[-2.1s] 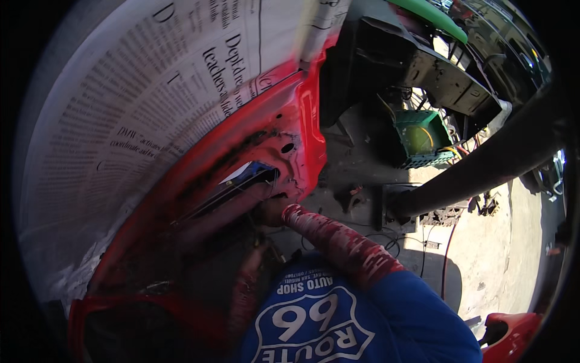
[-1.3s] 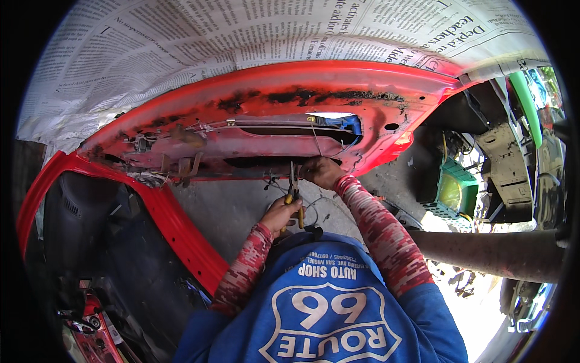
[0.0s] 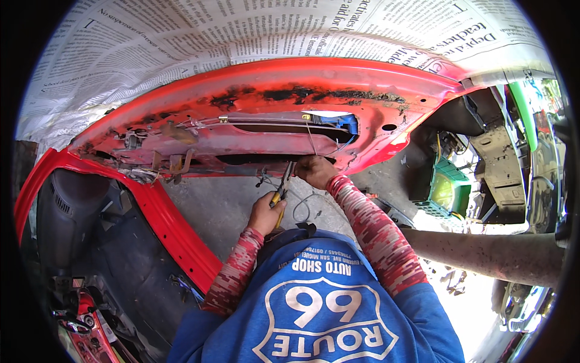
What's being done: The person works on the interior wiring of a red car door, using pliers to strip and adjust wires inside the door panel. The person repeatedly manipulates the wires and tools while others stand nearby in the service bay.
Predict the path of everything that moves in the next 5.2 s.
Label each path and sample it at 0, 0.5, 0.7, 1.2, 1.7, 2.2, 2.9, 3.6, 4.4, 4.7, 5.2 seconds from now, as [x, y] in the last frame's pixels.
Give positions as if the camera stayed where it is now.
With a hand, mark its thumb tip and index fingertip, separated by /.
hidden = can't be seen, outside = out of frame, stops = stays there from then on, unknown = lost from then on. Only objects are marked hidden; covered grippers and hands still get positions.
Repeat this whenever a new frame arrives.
yellow-handled pliers: [281, 191] [271, 212] [271, 208] [255, 184] [283, 161] [292, 159] [290, 164] [248, 189] [211, 203] [253, 191] [269, 176]
thin door lock actuator wires: [336, 151] [337, 150] [336, 151] [321, 159] [322, 148] [326, 141] [326, 143] [325, 153] [325, 160] [324, 162] [314, 165]
left hand: [285, 202]/[283, 200] [282, 228]/[279, 221] [280, 227]/[277, 220] [263, 192]/[262, 196] [289, 172]/[299, 167] [298, 170]/[298, 174] [299, 174]/[299, 177] [269, 188]/[274, 196] [220, 204]/[222, 207] [266, 193]/[266, 189] [286, 170]/[287, 174]
right hand: [298, 172]/[299, 172] [304, 173]/[298, 171] [307, 174]/[295, 169] [307, 173]/[305, 170] [307, 169]/[308, 170] [322, 170]/[323, 171] [314, 164]/[316, 167] [317, 171]/[315, 175] [308, 172]/[305, 172] [308, 174]/[303, 172] [307, 177]/[301, 175]

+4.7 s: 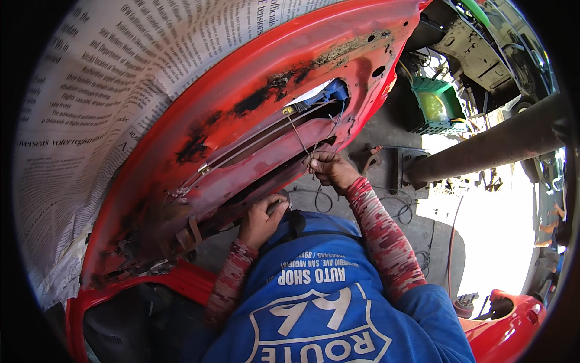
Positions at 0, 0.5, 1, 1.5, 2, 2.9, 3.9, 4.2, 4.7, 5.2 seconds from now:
yellow-handled pliers: [270, 209] [277, 186] [281, 186] [281, 186] [278, 190] [280, 188] [284, 182] stops
thin door lock actuator wires: [322, 141] [313, 149] [312, 146] stops
left hand: [284, 204]/[281, 199] [289, 169]/[293, 173] [291, 171]/[296, 180] [288, 169]/[293, 181] [285, 173]/[296, 180] [290, 170]/[294, 174] [296, 174]/[294, 167] [295, 171]/[298, 178] stops

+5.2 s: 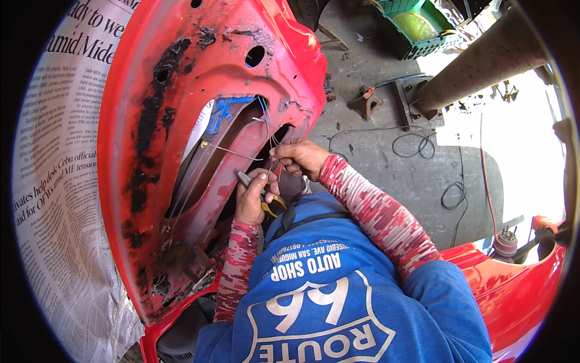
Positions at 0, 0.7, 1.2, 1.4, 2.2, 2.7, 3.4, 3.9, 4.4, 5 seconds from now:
yellow-handled pliers: [260, 192] [267, 178] [278, 173] [284, 170] [283, 160] [286, 171] [287, 168] [293, 170] stops
thin door lock actuator wires: [272, 137] [271, 134] [275, 125] stops
left hand: [263, 174]/[273, 179] [282, 171]/[278, 171] [281, 170]/[278, 169] [297, 167]/[293, 162] [288, 142]/[287, 144] [284, 146]/[289, 149] [281, 139]/[282, 137] [285, 136]/[294, 132] [289, 142]/[291, 135] [284, 135]/[290, 130]
right hand: [275, 153]/[274, 158] [272, 152]/[272, 154] [292, 128]/[290, 123] [284, 142]/[283, 135] [289, 146]/[284, 140] [288, 147]/[286, 141] [288, 139]/[291, 136] [292, 140]/[292, 136] [290, 135]/[293, 133] [292, 139]/[297, 138]

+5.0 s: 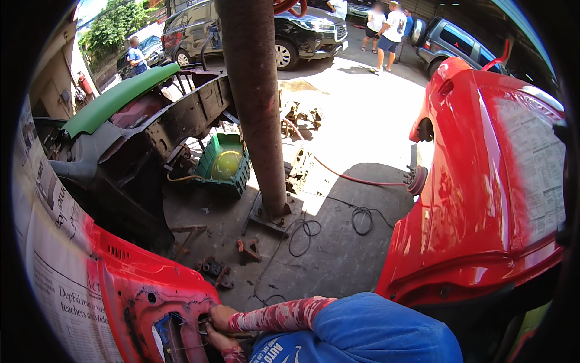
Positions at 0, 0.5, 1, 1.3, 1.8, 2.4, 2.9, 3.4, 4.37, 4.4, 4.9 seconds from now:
yellow-handled pliers: [230, 334] [230, 334] [229, 335] [227, 335] [226, 339] [224, 339] [226, 342] [225, 342] [227, 347] stops
left hand: [205, 322]/[207, 317] [204, 325]/[210, 320] [206, 326]/[212, 320] [204, 326]/[211, 319] [204, 326]/[214, 320] [206, 325]/[215, 324] [209, 328]/[215, 326] [212, 327]/[218, 328] [214, 331]/[222, 333] [214, 331]/[222, 333] [211, 332]/[222, 338]
right hand: [211, 321]/[214, 318] [209, 322]/[215, 319] [211, 323]/[214, 322] [212, 323]/[213, 321] [213, 326]/[213, 327] [214, 327]/[207, 327] [213, 328]/[208, 327] [211, 328]/[210, 328] [208, 331]/[212, 333] stops

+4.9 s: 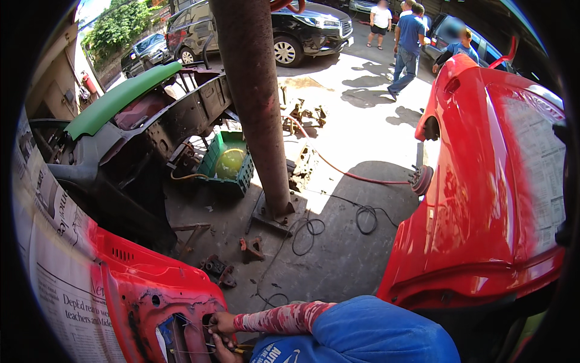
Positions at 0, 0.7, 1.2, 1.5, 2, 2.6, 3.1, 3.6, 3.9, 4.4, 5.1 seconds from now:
yellow-handled pliers: [230, 347] outside hidden hidden hidden hidden outside outside outside outside outside
left hand: [213, 333]/[223, 339] [233, 359]/[235, 358] outside outside outside outside outside outside outside outside outside
right hand: [211, 331]/[214, 332] [205, 326]/[206, 321] [207, 328]/[214, 333] [207, 326]/[211, 330] [207, 324]/[209, 327] [241, 324]/[239, 326] outside outside outside outside outside

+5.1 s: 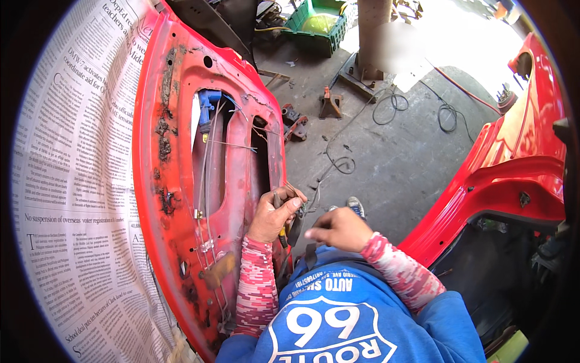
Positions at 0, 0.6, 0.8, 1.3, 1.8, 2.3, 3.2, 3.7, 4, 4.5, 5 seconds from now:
yellow-handled pliers: [281, 225] [280, 204] [287, 206] [294, 207] [292, 219] stops
black wiring harness with connector: [301, 212] [303, 202] [306, 203] [313, 203] [314, 206] [308, 207] [310, 209] [310, 208] stops
left hand: [301, 200]/[302, 202] [300, 197]/[298, 200] [303, 198]/[303, 199] [308, 195]/[308, 195] stops
right hand: [311, 232]/[319, 230] [316, 186]/[310, 187] [319, 187]/[314, 189] [319, 188]/[316, 194] [320, 190]/[313, 191] [323, 191]/[318, 192] [322, 191]/[317, 192] [322, 190]/[317, 192] [322, 191]/[318, 190] [324, 187]/[322, 187] [328, 186]/[325, 187]

